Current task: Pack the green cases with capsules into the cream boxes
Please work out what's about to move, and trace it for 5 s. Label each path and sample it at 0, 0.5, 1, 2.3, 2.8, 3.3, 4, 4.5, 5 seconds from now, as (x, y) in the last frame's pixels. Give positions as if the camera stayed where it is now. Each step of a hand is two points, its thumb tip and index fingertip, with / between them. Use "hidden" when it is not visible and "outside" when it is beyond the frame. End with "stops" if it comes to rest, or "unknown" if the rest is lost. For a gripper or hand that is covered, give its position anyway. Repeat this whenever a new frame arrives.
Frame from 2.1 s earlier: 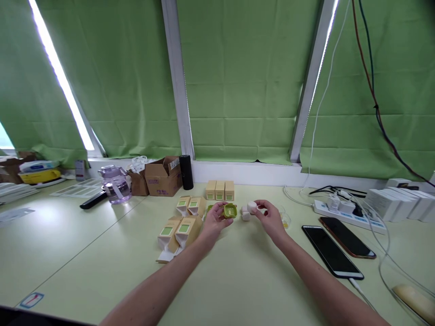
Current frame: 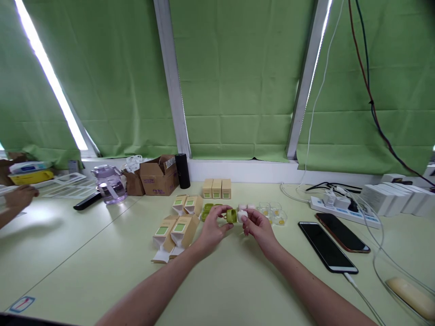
left hand: (232, 226)/(232, 210) (233, 228)/(236, 213) (236, 230)/(238, 213) (235, 220)/(239, 212) (239, 220)/(242, 209) (239, 221)/(240, 207) (239, 221)/(237, 207) (243, 223)/(241, 210) (242, 222)/(241, 211)
right hand: (242, 216)/(241, 213) (240, 217)/(238, 219) (240, 216)/(239, 222) (241, 227)/(237, 215) stops

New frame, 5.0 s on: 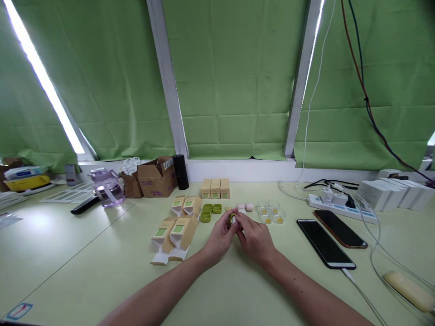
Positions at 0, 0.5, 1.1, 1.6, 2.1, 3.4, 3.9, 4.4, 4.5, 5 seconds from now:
green square case: (231, 219) (231, 219) (232, 217) (235, 214) (237, 216) (233, 212) (228, 208) (227, 208) stops
white capsule: (235, 221) (235, 220) (235, 219) (240, 212) (241, 211) hidden hidden (231, 211) (230, 211) (228, 209)
clear plastic cover with yellow sticker: (264, 218) (264, 218) (264, 218) (264, 218) hidden hidden (259, 217) (240, 229) (239, 229) (242, 215)
left hand: (240, 222)/(239, 210) (240, 221)/(238, 210) (237, 220)/(236, 207) (229, 212)/(229, 206) (228, 223)/(236, 210) (233, 218)/(232, 209) (229, 211)/(229, 210) (227, 208)/(227, 211) (227, 208)/(228, 211) (223, 206)/(225, 209)
right hand: (239, 225)/(233, 216) (239, 225)/(233, 216) (239, 224)/(237, 211) (240, 219)/(241, 209) (243, 214)/(243, 210) (253, 215)/(250, 215) (261, 225)/(258, 226) (246, 236)/(240, 215) (246, 237)/(239, 219) (249, 212)/(241, 212)

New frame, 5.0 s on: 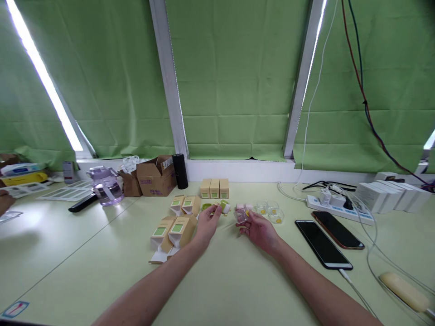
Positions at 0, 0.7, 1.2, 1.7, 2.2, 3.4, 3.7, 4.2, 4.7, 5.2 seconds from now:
green square case: (224, 206) (224, 207) (225, 208) (227, 209) (229, 211) (231, 213) (232, 215) stops
white capsule: (227, 209) (228, 210) (229, 210) (231, 212) (232, 215) (234, 218) hidden hidden hidden hidden
clear plastic cover with yellow sticker: (241, 215) (243, 215) (239, 217) (239, 216) (237, 218) (236, 221) (236, 222) (235, 224) (234, 223) (235, 220)
left hand: (223, 205)/(224, 209) (223, 206)/(225, 210) (225, 207)/(226, 212) (227, 208)/(228, 214) (229, 210)/(230, 216) (231, 212)/(230, 218) (232, 213)/(231, 218) (233, 214)/(232, 221) (232, 214)/(232, 213) (235, 221)/(232, 209)
right hand: (248, 212)/(240, 212) (248, 213)/(246, 206) (242, 214)/(243, 209) (244, 213)/(243, 210) (245, 213)/(242, 212) (240, 219)/(239, 215) (239, 220)/(237, 213) (237, 223)/(236, 213) (236, 224)/(237, 211) (239, 219)/(239, 208)

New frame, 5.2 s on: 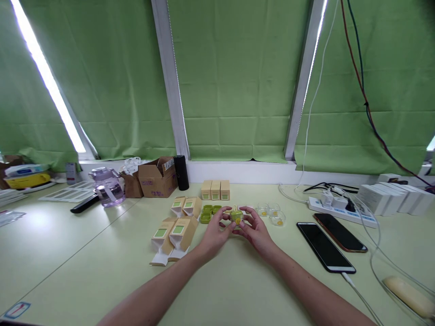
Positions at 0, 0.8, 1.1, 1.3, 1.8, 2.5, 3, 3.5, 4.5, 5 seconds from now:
green square case: (236, 216) (235, 214) (241, 212) (242, 212) (240, 214) (235, 220) (233, 220) (235, 226) (235, 230) (235, 230)
clear plastic cover with yellow sticker: (237, 222) (238, 218) (244, 215) (244, 215) (243, 215) (239, 220) (238, 222) (235, 232) (235, 237) (235, 237)
left hand: (236, 223)/(233, 210) (233, 220)/(231, 209) (231, 216)/(231, 212) (230, 216)/(231, 213) (230, 216)/(231, 214) (237, 230)/(233, 210) (235, 229)/(234, 213) (237, 234)/(238, 220) (223, 215)/(223, 204) (191, 238)/(185, 234)
right hand: (240, 221)/(240, 210) (245, 217)/(240, 208) (249, 214)/(243, 212) (249, 213)/(243, 213) (249, 214)/(247, 208) (238, 229)/(244, 208) (247, 217)/(249, 206) stops

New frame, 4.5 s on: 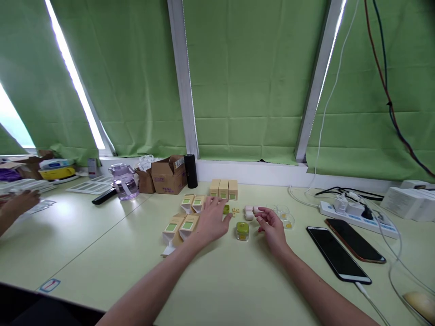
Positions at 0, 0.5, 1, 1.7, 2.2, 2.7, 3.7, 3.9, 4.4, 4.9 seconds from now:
cream box with green label: (190, 227) (190, 227) (199, 229) (237, 195) (261, 200) (249, 216) (235, 201) (235, 196) (244, 200) (247, 205)
left hand: (231, 213)/(231, 203) (200, 234)/(194, 229) (200, 236)/(197, 223) (233, 208)/(233, 203) (249, 219)/(249, 201) (238, 217)/(243, 203) (238, 212)/(230, 197) (234, 206)/(229, 195) (236, 205)/(230, 197) (236, 208)/(234, 199)
right hand: (257, 216)/(258, 209) (257, 215)/(259, 209) (257, 215)/(258, 209) (251, 217)/(250, 208) (260, 208)/(259, 200) (259, 224)/(255, 205) (259, 219)/(257, 204) (259, 218)/(257, 204) (255, 223)/(252, 207) (257, 218)/(252, 206)

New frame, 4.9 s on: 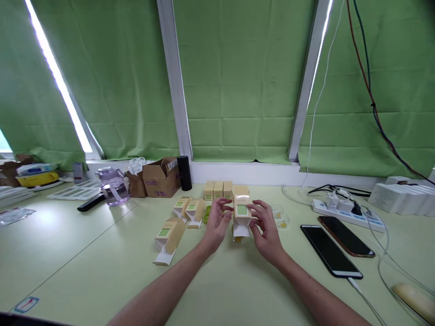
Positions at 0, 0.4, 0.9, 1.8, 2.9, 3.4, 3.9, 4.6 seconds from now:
left hand: (231, 210)/(228, 201) (240, 223)/(239, 209) (237, 218)/(236, 207) (239, 219)/(238, 210) (247, 230)/(241, 202) (241, 222)/(237, 204) (239, 220)/(235, 205) (239, 218)/(234, 206)

